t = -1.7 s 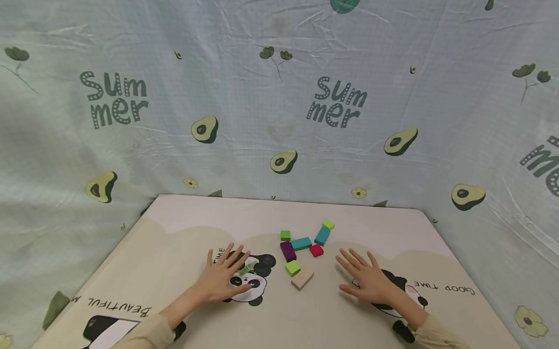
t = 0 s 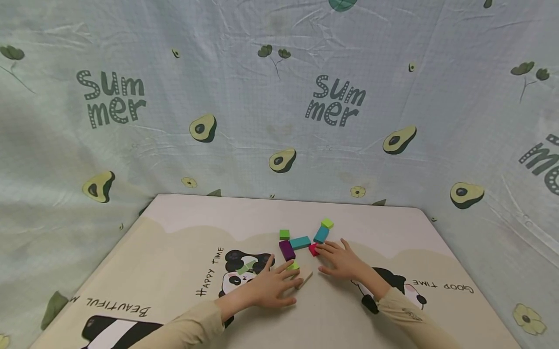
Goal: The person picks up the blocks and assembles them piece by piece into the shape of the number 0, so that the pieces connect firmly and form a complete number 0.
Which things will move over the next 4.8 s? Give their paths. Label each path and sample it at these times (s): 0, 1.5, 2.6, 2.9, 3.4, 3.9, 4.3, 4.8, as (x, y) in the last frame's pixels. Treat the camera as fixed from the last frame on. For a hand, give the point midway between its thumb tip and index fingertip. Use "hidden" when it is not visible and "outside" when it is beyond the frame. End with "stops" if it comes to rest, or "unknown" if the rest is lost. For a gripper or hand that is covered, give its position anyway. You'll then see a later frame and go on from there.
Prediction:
natural wood rectangular block: (304, 276) (317, 280) stops
red square block: (314, 249) (314, 251) (319, 253) (325, 258) (330, 270) (330, 276) stops
left hand: (297, 291) (308, 297) stops
right hand: (313, 259) (315, 254) (319, 257) (325, 263) (332, 276) (332, 284) (331, 286) unknown

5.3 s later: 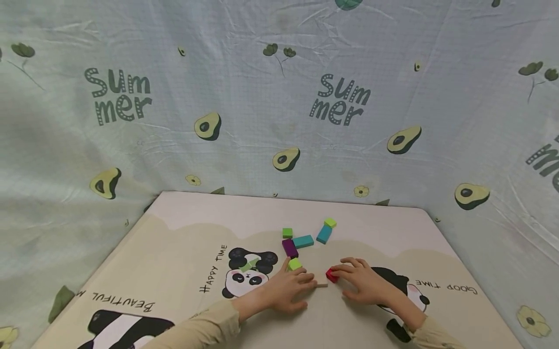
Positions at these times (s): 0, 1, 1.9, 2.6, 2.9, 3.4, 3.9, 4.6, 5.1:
left hand: (309, 294) (305, 287) (287, 271) (289, 273) (289, 273) (289, 277) (288, 281) (290, 286) (291, 287)

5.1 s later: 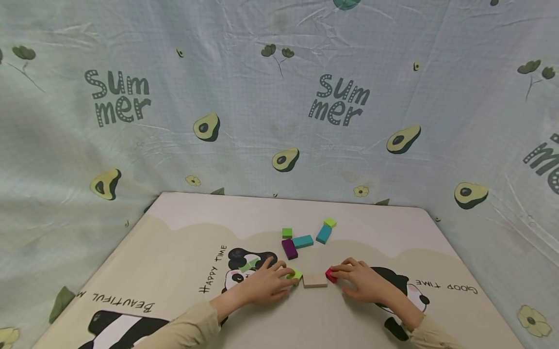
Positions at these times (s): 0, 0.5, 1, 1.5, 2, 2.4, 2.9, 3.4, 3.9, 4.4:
right hand: (332, 281) (332, 281) (332, 282) (331, 277) (330, 255) (326, 241) (322, 234) (319, 236) (319, 238) (322, 242)

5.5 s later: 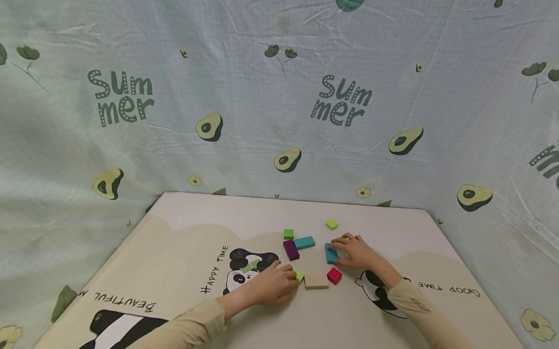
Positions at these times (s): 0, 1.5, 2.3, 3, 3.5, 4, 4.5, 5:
left hand: (292, 289) (292, 289) (292, 289) (291, 288) (290, 286) (289, 264) (287, 250) (289, 251)

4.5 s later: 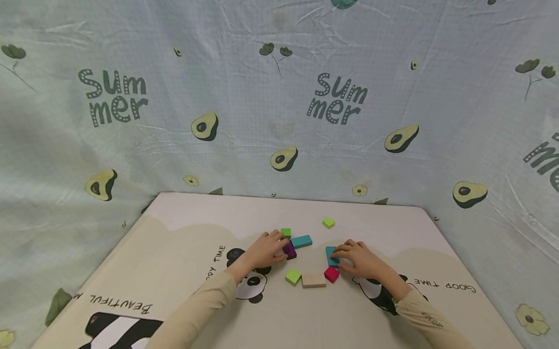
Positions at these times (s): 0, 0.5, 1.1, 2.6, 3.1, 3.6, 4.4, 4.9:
left hand: (285, 250) (286, 250) (289, 250) (285, 256) (284, 259) stops

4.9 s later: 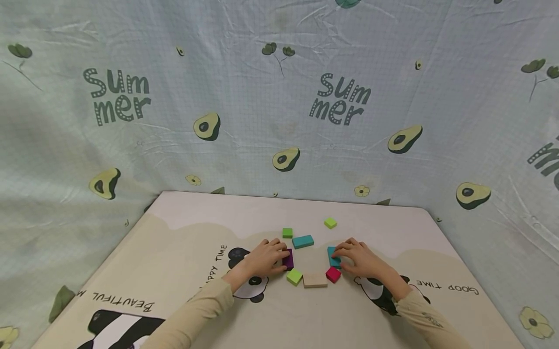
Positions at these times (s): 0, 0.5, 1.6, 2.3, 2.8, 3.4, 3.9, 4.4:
right hand: (332, 261) (332, 262) (333, 256) (333, 233) (329, 224) (326, 225) (327, 227) (326, 234)

